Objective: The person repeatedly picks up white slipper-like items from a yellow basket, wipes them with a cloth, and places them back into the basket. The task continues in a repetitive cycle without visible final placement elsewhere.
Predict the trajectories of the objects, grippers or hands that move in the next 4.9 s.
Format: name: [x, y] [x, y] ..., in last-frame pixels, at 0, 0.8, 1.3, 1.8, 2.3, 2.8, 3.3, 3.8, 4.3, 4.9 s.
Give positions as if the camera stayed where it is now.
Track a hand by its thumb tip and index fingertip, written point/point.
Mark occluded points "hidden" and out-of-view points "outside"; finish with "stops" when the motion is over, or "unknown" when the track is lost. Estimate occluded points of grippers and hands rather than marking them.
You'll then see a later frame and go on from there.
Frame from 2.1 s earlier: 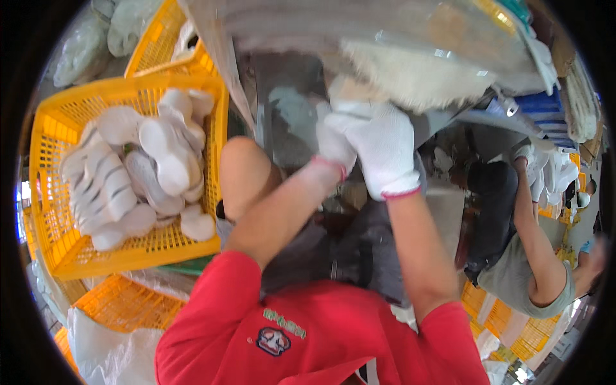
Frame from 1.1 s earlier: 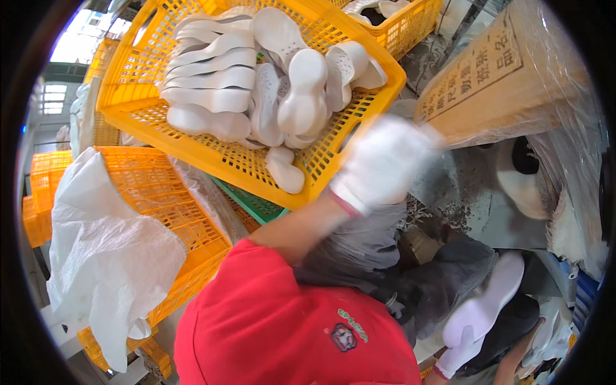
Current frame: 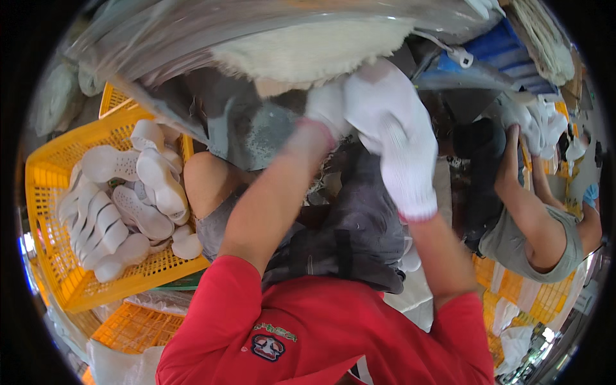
white shoe sole: [368, 106] [338, 90] [359, 104] [317, 123] [330, 151] [321, 152] [306, 114] [314, 108] [347, 155] [325, 204]
white shoe sole: [161, 183] [161, 183] [161, 183] [161, 183] [161, 183] [161, 183] [161, 183] [161, 183] [161, 183] [230, 160]
left hand: [351, 82]/[348, 77] [324, 90]/[316, 81] [334, 85]/[352, 89] [301, 89]/[319, 89] [317, 100]/[320, 96] [280, 89]/[325, 95] [281, 89]/[301, 88] [309, 83]/[309, 83] [277, 113]/[290, 119] [186, 179]/[189, 150]
right hand: [393, 126]/[396, 103] [368, 77]/[380, 67] [370, 148]/[354, 123] [305, 131]/[298, 103] [300, 131]/[295, 110] [298, 195]/[316, 142] [281, 139]/[297, 113] [319, 157]/[306, 114] [394, 199]/[393, 181] [369, 212]/[352, 200]

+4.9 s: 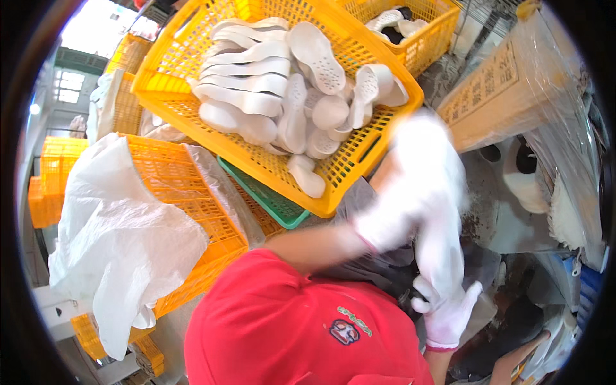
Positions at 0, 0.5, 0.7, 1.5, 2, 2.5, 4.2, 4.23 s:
white shoe sole: [430, 173] [508, 215] [472, 212] [483, 244] [481, 211] [491, 193] [478, 236] [475, 246]
left hand: [420, 160]/[427, 139] [512, 192]/[505, 186] [492, 211]/[488, 200] [511, 225]/[503, 214] [497, 166]/[504, 184] [499, 183]/[502, 194] [489, 168]/[499, 180] [485, 173]/[498, 186]
right hand: [460, 298]/[455, 279] [532, 246]/[540, 233] [522, 221]/[529, 215] [523, 226]/[530, 218] [485, 232]/[500, 212] [491, 210]/[499, 199] [476, 259]/[487, 243] [472, 268]/[481, 255]

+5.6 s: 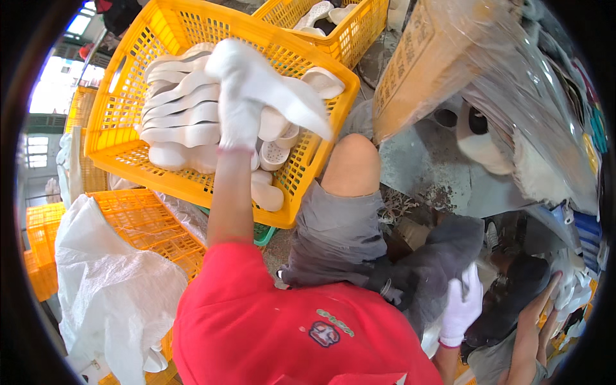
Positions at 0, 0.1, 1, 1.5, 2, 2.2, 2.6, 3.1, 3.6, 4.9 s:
white shoe sole: [274, 91] [335, 155] [475, 223] [474, 177] [498, 204] [462, 200] [465, 171] [454, 201] [461, 177] [467, 204]
left hand: [254, 68]/[257, 57] [289, 104]/[311, 90] [482, 191]/[483, 182] [443, 159]/[433, 154] [487, 179]/[486, 184] [461, 150]/[477, 172] [456, 159]/[452, 150] [464, 135]/[475, 169] [453, 123]/[468, 144] [458, 138]/[472, 141]
right hand: [452, 286]/[472, 269] [418, 283]/[451, 256] [505, 184]/[501, 179] [502, 179]/[511, 175] [474, 228]/[477, 211] [454, 227]/[458, 201] [467, 179]/[470, 163] [443, 196]/[444, 186] [434, 194]/[457, 173] [472, 230]/[468, 215]

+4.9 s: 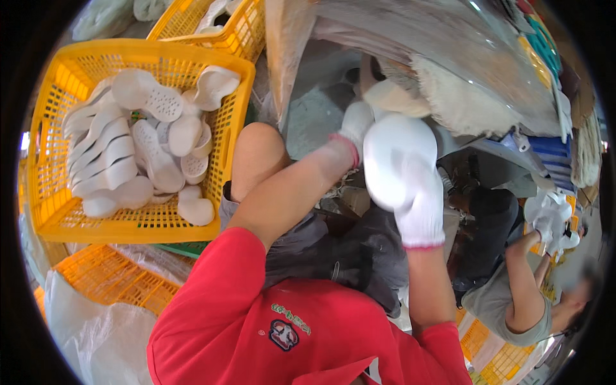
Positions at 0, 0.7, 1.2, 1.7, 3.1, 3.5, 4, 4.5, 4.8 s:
white shoe sole: [216, 88] [222, 106] [423, 201] [371, 161] [385, 127] [384, 120] [377, 164] [379, 135] [384, 144]
left hand: [371, 93]/[388, 92] [214, 100]/[218, 86] [419, 159]/[414, 151] [397, 142]/[385, 132] [355, 83]/[376, 94] [370, 105]/[392, 116] [374, 90]/[403, 115] [360, 74]/[387, 89] [346, 92]/[384, 96]
right hand: [411, 185]/[403, 170] [416, 226]/[430, 201] [415, 234]/[434, 213] [423, 126]/[427, 118] [385, 143]/[383, 117] [370, 136]/[373, 125] [353, 199]/[387, 161] [359, 149]/[384, 132] [366, 136]/[379, 120]

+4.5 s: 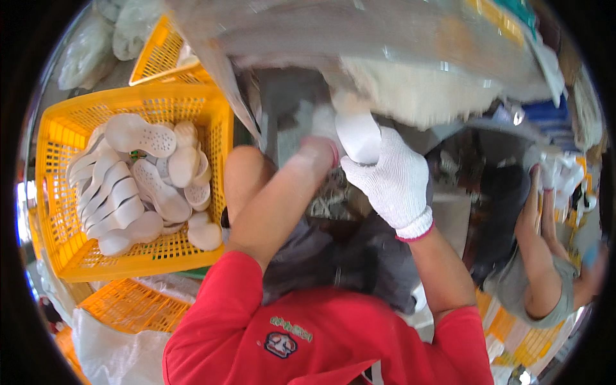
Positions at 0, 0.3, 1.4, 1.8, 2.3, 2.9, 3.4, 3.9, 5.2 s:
white shoe sole: [359, 137] [365, 145] [391, 155] hidden hidden hidden hidden hidden hidden
white shoe sole: hidden hidden hidden hidden hidden [433, 196] [392, 122] [436, 133] [366, 131]
stack of white shoe soles: [113, 204] [113, 204] [113, 204] [112, 217] [184, 166] [199, 141] stops
left hand: [330, 77]/[363, 85] [318, 100]/[359, 94] [359, 104]/[373, 105] [88, 209]/[88, 221] [195, 197]/[187, 194] [395, 214]/[387, 185] [366, 103]/[347, 99] [408, 103]/[409, 105] [357, 108]/[363, 106]
right hand: [337, 157]/[361, 134] [341, 142]/[354, 122] [403, 193]/[403, 177] [451, 231]/[454, 225] [418, 215]/[423, 196] [449, 230]/[448, 211] [411, 133]/[421, 116] [436, 145]/[468, 128] [356, 136]/[360, 120]

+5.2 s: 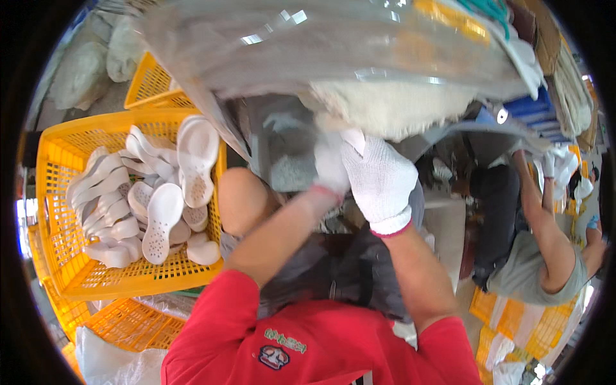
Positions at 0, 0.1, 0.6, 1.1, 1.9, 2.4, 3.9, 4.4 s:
white shoe sole: [354, 142] [354, 134] [356, 171] [353, 143] [365, 183] [367, 195] [177, 280] [313, 257]
white shoe sole: [162, 222] [162, 222] [162, 222] [162, 222] [162, 222] [162, 222] [151, 203] [202, 188]
left hand: [344, 122]/[351, 119] [341, 126]/[349, 121] [339, 107]/[362, 104] [328, 112]/[352, 105] [333, 121]/[357, 120] [326, 121]/[350, 118] [123, 194]/[127, 192] [187, 183]/[180, 181]
right hand: [344, 149]/[347, 132] [339, 151]/[342, 143] [338, 193]/[349, 157] [335, 162]/[350, 136] [358, 235]/[368, 218] [378, 217]/[374, 201] [186, 280]/[154, 205] [351, 226]/[337, 206]

